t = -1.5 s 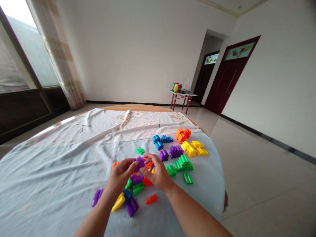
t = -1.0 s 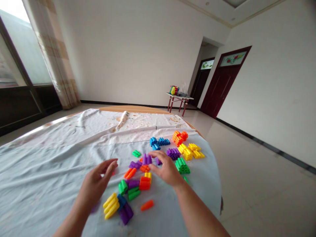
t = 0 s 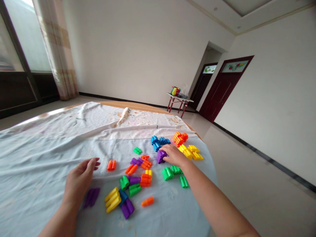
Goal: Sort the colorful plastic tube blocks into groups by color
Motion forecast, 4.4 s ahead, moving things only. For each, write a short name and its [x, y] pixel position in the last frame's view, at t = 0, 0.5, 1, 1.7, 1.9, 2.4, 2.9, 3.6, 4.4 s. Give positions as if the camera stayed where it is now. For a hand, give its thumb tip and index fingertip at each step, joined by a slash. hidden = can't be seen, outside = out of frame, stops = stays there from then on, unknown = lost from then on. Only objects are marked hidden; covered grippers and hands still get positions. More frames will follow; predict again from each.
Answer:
left hand: [96, 160]/[98, 161] [97, 160]/[100, 161] [100, 161]/[103, 162] [99, 162]/[103, 162] [99, 162]/[102, 162] [101, 162]/[103, 162] [101, 162]/[103, 162] [108, 160]/[110, 158] [161, 159]/[161, 145]
right hand: [165, 158]/[159, 150] [161, 158]/[156, 149] [138, 177]/[134, 171] [156, 148]/[160, 146] [157, 149]/[159, 147] [158, 150]/[161, 146] [160, 155]/[162, 150] stops

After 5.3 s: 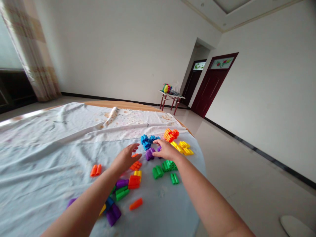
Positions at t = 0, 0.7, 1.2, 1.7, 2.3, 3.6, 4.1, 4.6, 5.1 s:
purple three-tube block: [151, 152] [151, 152] [151, 152] [151, 152] [150, 154] [151, 162] stops
left hand: [141, 156]/[141, 147] [160, 177]/[161, 163] [161, 178]/[163, 165] [164, 184]/[166, 169] [123, 163]/[124, 163] [108, 166]/[110, 167] stops
right hand: [153, 155]/[152, 144] [159, 155]/[156, 145] [161, 155]/[158, 147] [157, 156]/[154, 144] [152, 160]/[146, 150] [153, 169]/[148, 159] [154, 170]/[148, 161] [154, 168]/[151, 161] [157, 183]/[154, 170]

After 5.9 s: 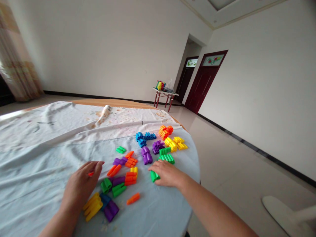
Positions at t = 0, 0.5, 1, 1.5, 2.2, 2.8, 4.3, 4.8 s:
green two-tube block: [165, 151] [165, 151] [165, 149] [164, 150] [163, 152] [169, 151] [176, 149] [176, 170]
right hand: [156, 182]/[148, 170] [167, 151]/[165, 148] [165, 151]/[162, 147] [164, 153]/[160, 150] [164, 154]/[160, 151] [168, 154]/[166, 152] [178, 151]/[176, 149] [176, 169]/[176, 170]

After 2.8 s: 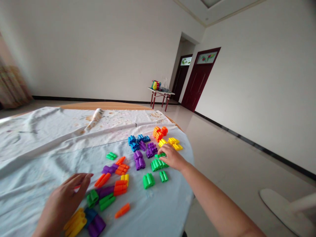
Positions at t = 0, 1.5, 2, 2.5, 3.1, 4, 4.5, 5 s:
green two-tube block: [160, 155] [170, 152] [170, 174] stops
right hand: [161, 158]/[159, 156] [171, 154]/[170, 151] [171, 173]/[170, 173] [169, 163]/[168, 157] [165, 169]/[161, 156] [159, 151]/[157, 148] [149, 148]/[148, 144] [150, 146]/[149, 142]

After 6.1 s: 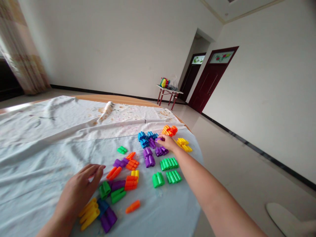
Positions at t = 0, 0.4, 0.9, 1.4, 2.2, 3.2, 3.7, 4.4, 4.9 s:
purple two-tube block: [161, 139] [165, 139] [169, 144] [164, 146] [167, 145] [173, 145] [166, 147] [162, 150] [162, 150]
right hand: [157, 141]/[157, 139] [162, 142]/[161, 138] [166, 147]/[165, 143] [162, 148]/[162, 144] [165, 147]/[165, 144] [172, 147]/[171, 141] [165, 150]/[165, 144] [167, 154]/[159, 147] [164, 155]/[157, 144]

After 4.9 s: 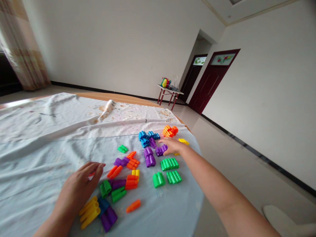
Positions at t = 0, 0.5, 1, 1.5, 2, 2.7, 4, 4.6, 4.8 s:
purple two-tube block: [153, 143] [153, 143] [153, 141] [153, 141] [154, 140] [153, 147] [159, 145] [160, 149] [160, 149]
right hand: [165, 155]/[158, 144] [163, 156]/[155, 149] [153, 146]/[154, 139] [152, 146]/[152, 140] [155, 143]/[154, 140] [154, 152]/[152, 148] [160, 150]/[155, 145] [163, 154]/[154, 149] [162, 153]/[154, 147]

